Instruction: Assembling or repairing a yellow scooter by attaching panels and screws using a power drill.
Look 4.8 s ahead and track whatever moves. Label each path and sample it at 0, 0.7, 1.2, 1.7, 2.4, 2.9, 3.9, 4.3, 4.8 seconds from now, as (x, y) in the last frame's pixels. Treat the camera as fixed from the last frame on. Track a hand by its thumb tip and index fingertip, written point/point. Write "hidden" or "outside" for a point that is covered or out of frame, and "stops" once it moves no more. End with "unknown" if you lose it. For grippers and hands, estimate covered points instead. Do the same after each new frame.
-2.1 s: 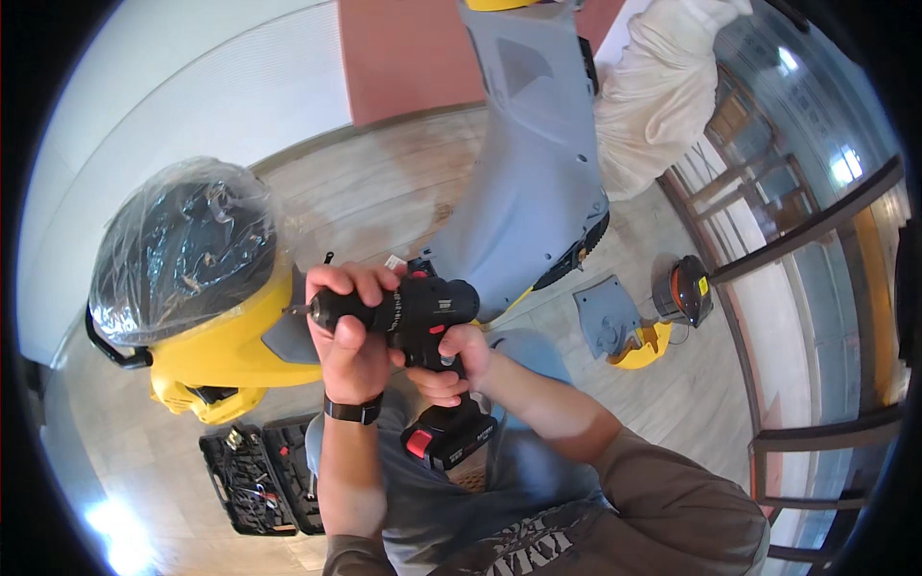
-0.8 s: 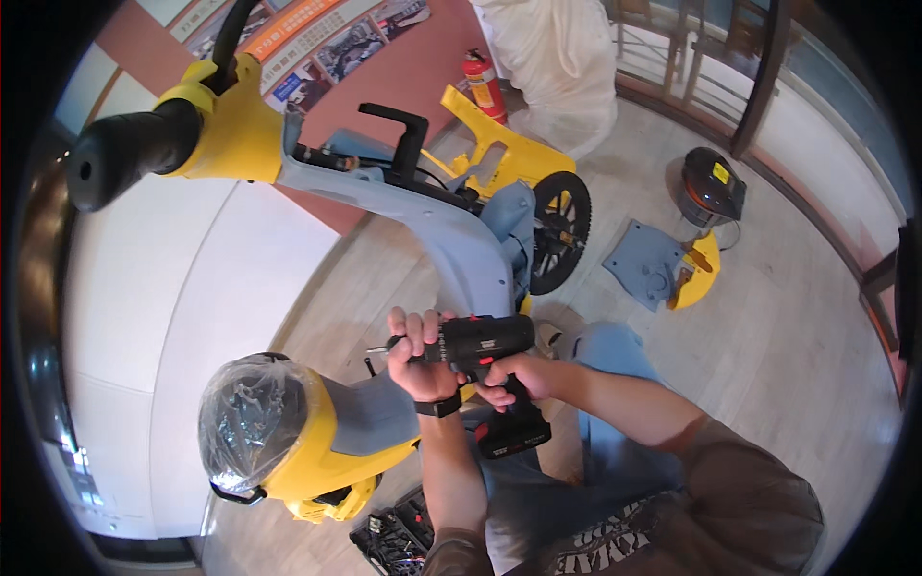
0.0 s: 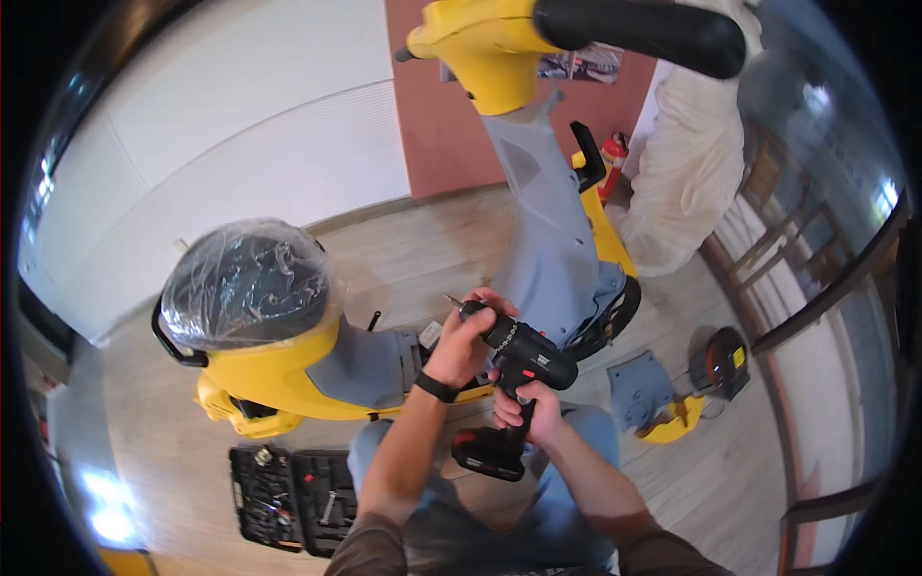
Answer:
black cordless power drill: (519, 372) (418, 201) (416, 202) (417, 192) (426, 188) (426, 187) (431, 192) (427, 189) (421, 184)
left hand: (491, 313)/(493, 296) (398, 283)/(394, 238) (461, 290)/(437, 260) (455, 285)/(427, 254) (459, 280)/(431, 249) (443, 264)/(419, 235) (425, 257)/(406, 231) (417, 245)/(402, 222) (426, 251)/(409, 226)
right hand: (522, 395)/(490, 382) (392, 234)/(436, 195) (380, 234)/(421, 189) (385, 227)/(426, 185) (391, 223)/(436, 182) (385, 219)/(426, 182) (381, 220)/(420, 182) (378, 212)/(413, 185) (380, 209)/(418, 176)

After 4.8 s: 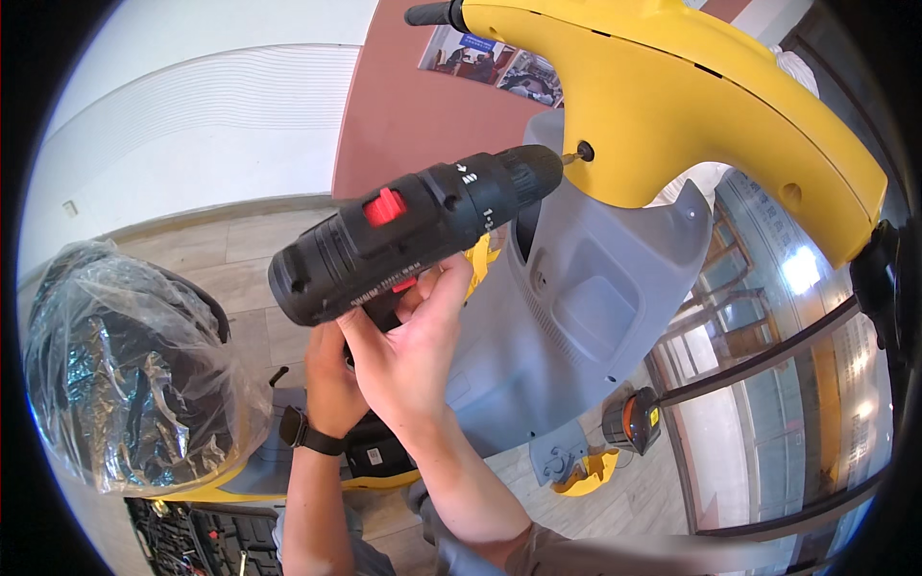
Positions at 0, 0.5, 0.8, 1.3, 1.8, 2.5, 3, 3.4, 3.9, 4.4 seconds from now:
black cordless power drill: (403, 245) (406, 251) (416, 266) (420, 273) (410, 265) (401, 265) (396, 266) (392, 268) (395, 270) (390, 264)
left hand: (386, 343)/(363, 298) (445, 433)/(408, 349) (458, 451)/(413, 363) (485, 482)/(421, 379) (466, 475)/(405, 378) (456, 471)/(400, 372) (453, 471)/(402, 366) stops
right hand: (337, 296)/(415, 245) (364, 314)/(447, 271) (382, 338)/(463, 292) (396, 382)/(479, 311) (385, 365)/(461, 305) (371, 367)/(453, 302) stops

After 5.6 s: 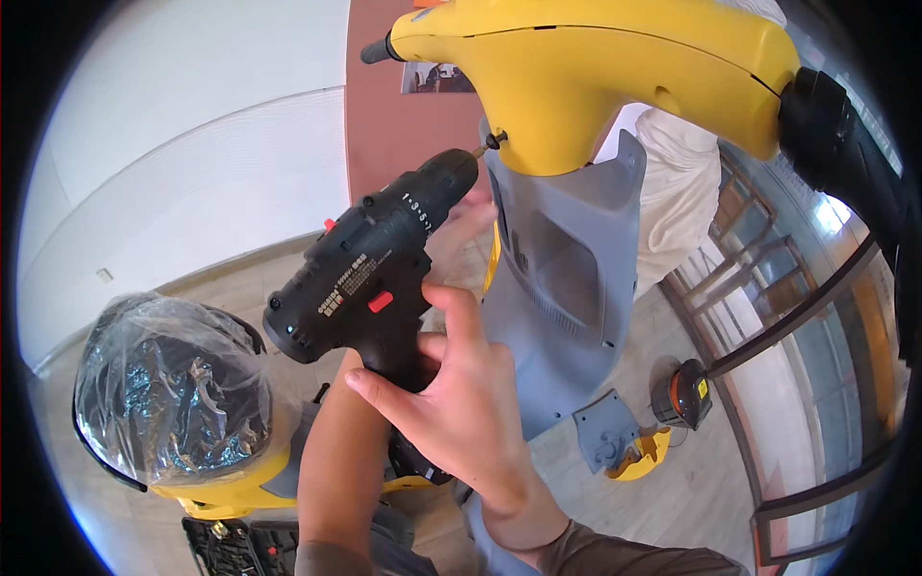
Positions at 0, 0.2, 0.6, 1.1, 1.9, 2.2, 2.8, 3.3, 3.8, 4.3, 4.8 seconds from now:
black cordless power drill: (369, 282) (366, 285) (376, 295) (411, 312) (505, 500) (505, 482) (544, 475) (492, 524) (528, 492) (530, 477) (516, 481)
small black screw: (494, 140) (494, 140) (499, 140) (513, 128) hidden hidden hidden hidden hidden hidden hidden
left hand: (493, 209)/(461, 169) (489, 153)/(468, 132) (501, 156)/(483, 135) (506, 133)/(490, 138) (291, 567)/(298, 566) outside (349, 571)/(354, 572) (292, 548)/(306, 556) (434, 469)/(455, 464) (479, 466)/(485, 444) (467, 453)/(482, 414)
right hand: (369, 373)/(430, 297) (368, 378)/(427, 294) (382, 393)/(437, 302) (416, 420)/(474, 322) (482, 556)/(434, 425) (510, 515)/(467, 456) (563, 472)/(522, 462) (520, 532)/(463, 539) (555, 503)/(511, 513) (551, 493)/(502, 491) (536, 504)/(482, 488)

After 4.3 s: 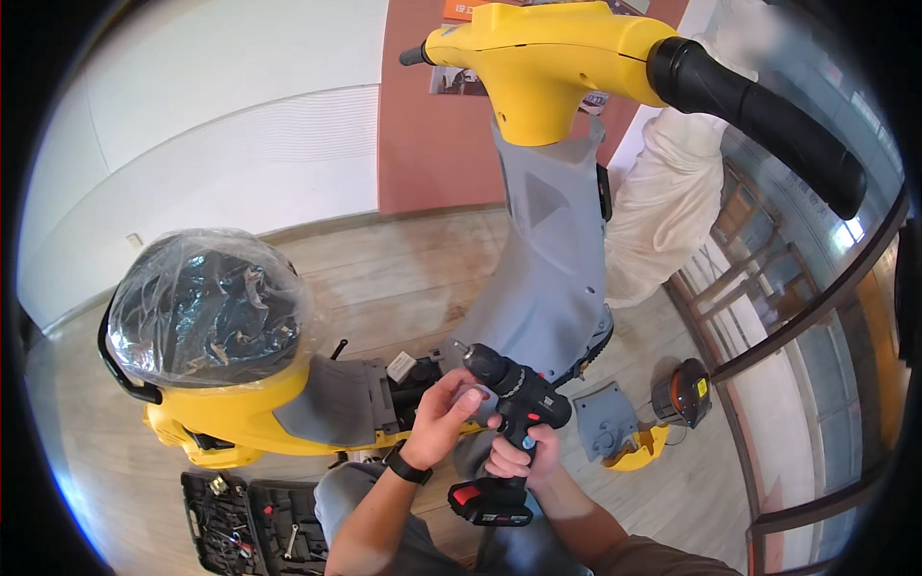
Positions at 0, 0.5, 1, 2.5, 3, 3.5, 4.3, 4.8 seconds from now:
black cordless power drill: (519, 412) (504, 409) (470, 424) (489, 425) (495, 425) (457, 440) (479, 433) (479, 430)
left hand: (472, 392)/(480, 378) (462, 371)/(479, 346) (409, 355)/(440, 350) (424, 354)/(442, 355) (438, 357)/(448, 354) (405, 370)/(416, 367) (427, 368)/(431, 358) (427, 364)/(438, 368)
right hand: (538, 429)/(492, 423) (523, 435)/(474, 419) (457, 452)/(453, 443) (478, 441)/(476, 410) (481, 439)/(481, 406) (443, 466)/(447, 443) (463, 453)/(461, 437) (466, 451)/(463, 420)

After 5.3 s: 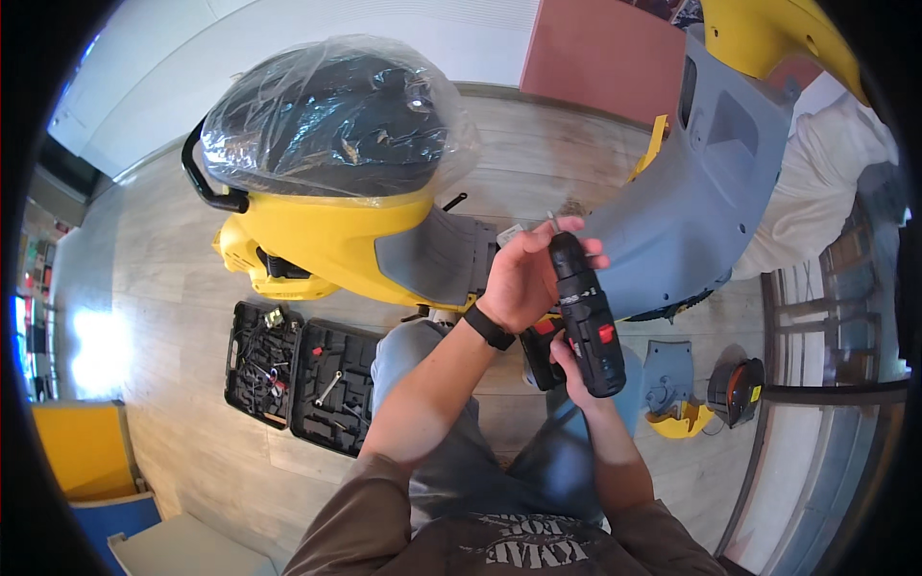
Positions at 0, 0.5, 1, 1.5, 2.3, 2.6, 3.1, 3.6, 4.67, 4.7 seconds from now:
black cordless power drill: (582, 320) (583, 335) (593, 317) (584, 313) (557, 311) (552, 314) (533, 314) (528, 322) (491, 320) (491, 321)
plastic-wrapped black scooter seat: (331, 122) (331, 122) (327, 125) (324, 124) (424, 66) (457, 64) (463, 92) stops
left hand: (551, 236)/(583, 223) (555, 263)/(583, 231) (216, 165)/(213, 167) (192, 120)/(208, 141) outside outside (301, 146)/(294, 128) (423, 466)/(421, 452) (369, 454)/(384, 448) (371, 454)/(385, 448)
right hand: (548, 346)/(553, 336) (562, 356)/(545, 326) (585, 343)/(560, 315) (582, 341)/(552, 315) (553, 346)/(529, 319) (546, 349)/(523, 321) (538, 345)/(508, 324) (537, 351)/(505, 327) (508, 354)/(487, 329) (506, 355)/(487, 329)

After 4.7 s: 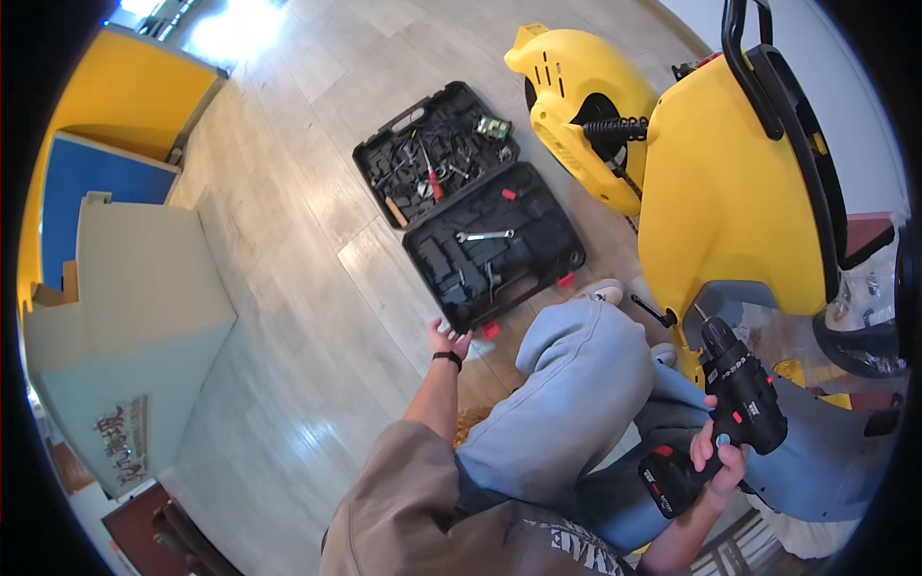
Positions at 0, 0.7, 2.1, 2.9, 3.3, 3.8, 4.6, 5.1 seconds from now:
black cordless power drill: (732, 406) (755, 428) hidden (894, 282) (885, 219) (881, 194) (883, 193) (882, 173)
left hand: (437, 318)/(450, 322) (555, 257)/(549, 294) (695, 400)/(688, 395) (689, 402)/(668, 406) (808, 205)/(798, 146) (791, 194)/(789, 141) (796, 196)/(794, 160) (795, 199)/(794, 166)
right hand: (724, 446)/(714, 398) (725, 463)/(727, 416) unknown

